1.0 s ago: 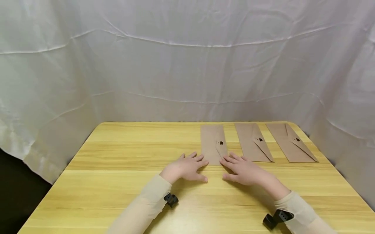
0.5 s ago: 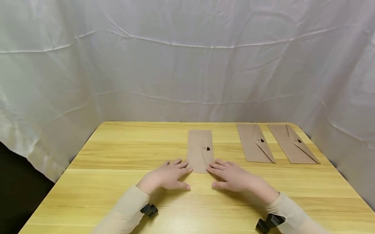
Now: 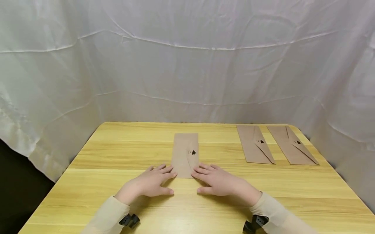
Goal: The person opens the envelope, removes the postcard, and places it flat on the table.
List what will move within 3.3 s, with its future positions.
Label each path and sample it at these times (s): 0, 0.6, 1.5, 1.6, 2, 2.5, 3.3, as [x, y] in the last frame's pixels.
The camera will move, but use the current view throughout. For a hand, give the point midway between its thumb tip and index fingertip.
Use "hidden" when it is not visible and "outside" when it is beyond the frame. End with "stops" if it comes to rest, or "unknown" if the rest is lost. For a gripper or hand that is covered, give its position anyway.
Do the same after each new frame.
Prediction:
brown paper envelope: [185, 155] [166, 157] [142, 159] [139, 159] [123, 162] [110, 166] [107, 166]
left hand: [177, 182] [158, 183] [131, 180] [128, 179] [116, 171] [103, 174] [97, 176]
right hand: [195, 181] [175, 184] [146, 189] [143, 189] [128, 192] [113, 197] [100, 197]

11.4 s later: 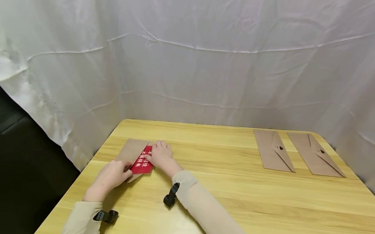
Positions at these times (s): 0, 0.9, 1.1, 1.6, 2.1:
red postcard with white Chinese text: [144, 160] [144, 161] [146, 161] [151, 162] [154, 164]
right hand: [150, 150] [152, 149] [154, 149] [160, 150] [162, 151]

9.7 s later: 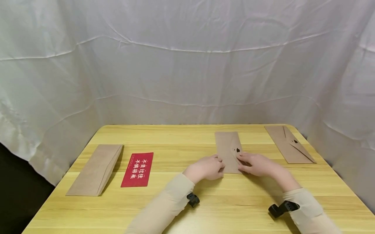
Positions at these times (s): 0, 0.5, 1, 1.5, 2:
brown paper envelope: [230, 151] [219, 157] [208, 162] [195, 165] [183, 166]
left hand: [222, 173] [210, 181] [200, 184] [190, 181] [177, 183]
right hand: [238, 161] [230, 169] [220, 174] [206, 177] [194, 179]

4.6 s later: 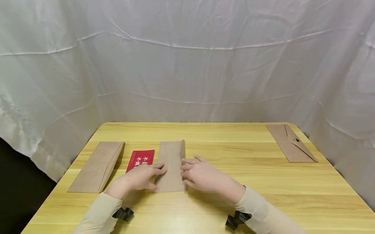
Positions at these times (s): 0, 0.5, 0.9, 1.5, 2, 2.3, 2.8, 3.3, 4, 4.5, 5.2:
left hand: [164, 181] [164, 181] [164, 181] [170, 182] [181, 183] [183, 185] [185, 185] [184, 185] [183, 188] stops
right hand: [184, 180] [190, 174] [189, 165] [189, 163] unknown

